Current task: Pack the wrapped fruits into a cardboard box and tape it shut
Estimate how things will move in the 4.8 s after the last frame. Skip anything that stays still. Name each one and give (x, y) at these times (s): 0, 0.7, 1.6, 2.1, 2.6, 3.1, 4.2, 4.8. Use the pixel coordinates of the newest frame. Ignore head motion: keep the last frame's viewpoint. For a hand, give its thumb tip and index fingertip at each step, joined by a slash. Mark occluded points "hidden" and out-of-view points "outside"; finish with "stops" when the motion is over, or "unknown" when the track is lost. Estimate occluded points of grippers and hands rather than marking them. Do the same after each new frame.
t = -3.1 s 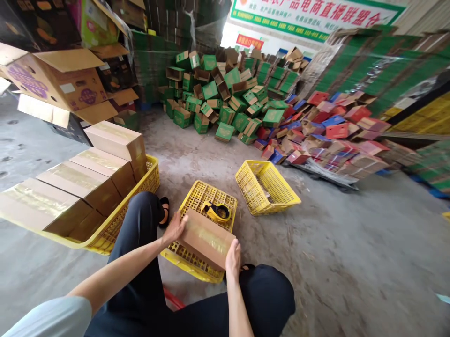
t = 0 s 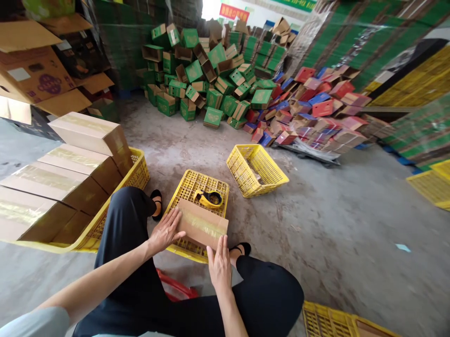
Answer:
left hand: (184, 233)/(183, 212) (190, 239)/(192, 220) (185, 231)/(187, 215) (184, 226)/(182, 208) (186, 229)/(183, 208) (196, 256)/(201, 229) (195, 241)/(200, 225) (187, 232)/(187, 216)
right hand: (209, 248)/(223, 234) (191, 242)/(201, 226) (187, 236)/(188, 221) (185, 228)/(186, 214) (208, 233)/(218, 223) (198, 242)/(204, 227) (198, 244)/(199, 226) (194, 242)/(206, 227)

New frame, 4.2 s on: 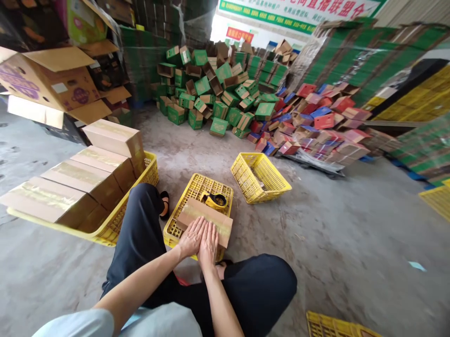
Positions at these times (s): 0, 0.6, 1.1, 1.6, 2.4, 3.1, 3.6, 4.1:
left hand: (202, 238)/(207, 223) (196, 229)/(195, 214) (199, 218)/(197, 204) (203, 223)/(205, 213) (201, 226)/(197, 206) (203, 243)/(206, 222) (201, 245)/(206, 226) (186, 230)/(193, 214)
right hand: (205, 240)/(207, 223) (202, 238)/(212, 225) (213, 229)/(222, 222) (204, 226)/(206, 216) (218, 231)/(230, 220) (215, 243)/(219, 229) (208, 238)/(209, 227) (192, 229)/(194, 217)

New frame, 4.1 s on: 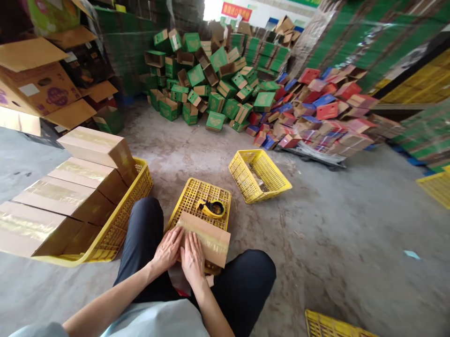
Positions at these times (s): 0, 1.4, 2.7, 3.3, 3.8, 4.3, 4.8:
left hand: (179, 247)/(186, 229) (189, 231)/(184, 213) (197, 242)/(194, 225) (203, 250)/(203, 231) (190, 257)/(189, 234) (194, 257)/(200, 242) (191, 239)/(191, 224)
right hand: (184, 247)/(187, 234) (219, 247)/(232, 237) (213, 254)/(224, 241) (199, 246)/(202, 231) (204, 265)/(217, 250) (196, 256)/(199, 241) (192, 251)/(198, 237)

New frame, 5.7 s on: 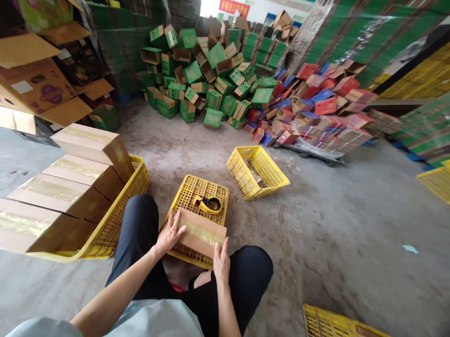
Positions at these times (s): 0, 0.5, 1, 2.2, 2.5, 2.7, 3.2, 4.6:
left hand: (184, 228)/(179, 211) (178, 224)/(180, 216) (181, 233)/(190, 217) (185, 256)/(191, 239) (187, 255)/(194, 240) (194, 265)/(202, 235) (192, 253)/(191, 221) (180, 239)/(184, 225)
right hand: (217, 243)/(226, 237) (212, 246)/(228, 231) (183, 240)/(187, 221) (181, 211)/(191, 215) (194, 206)/(197, 210) (202, 222)/(209, 206) (202, 241)/(211, 225) (202, 233)/(215, 219)

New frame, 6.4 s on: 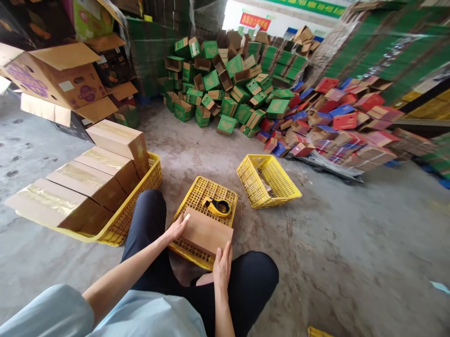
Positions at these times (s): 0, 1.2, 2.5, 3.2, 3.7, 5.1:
left hand: (190, 216)/(187, 213) (196, 231)/(200, 216) (200, 245)/(201, 229) (205, 232)/(202, 218) (198, 221)/(197, 205) (197, 243)/(200, 229)
right hand: (221, 248)/(230, 242) (200, 231)/(203, 219) (204, 253)/(218, 244) (199, 235)/(204, 223) (219, 232)/(229, 227) (198, 240)/(204, 230)

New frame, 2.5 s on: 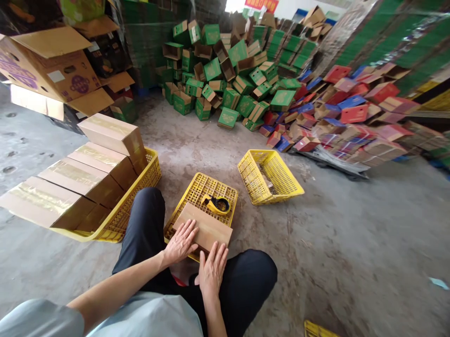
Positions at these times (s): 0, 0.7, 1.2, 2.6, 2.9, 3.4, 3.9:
left hand: (197, 244)/(199, 228) (203, 231)/(200, 216) (196, 220)/(195, 203) (194, 242)/(198, 228) (190, 230)/(197, 219) (193, 229)/(198, 219) (192, 218)/(190, 204)
right hand: (201, 252)/(216, 243) (196, 234)/(202, 222) (217, 231)/(227, 225) (195, 240)/(202, 229) (194, 232)/(197, 221) (196, 236)/(202, 224) (219, 238)/(230, 231)

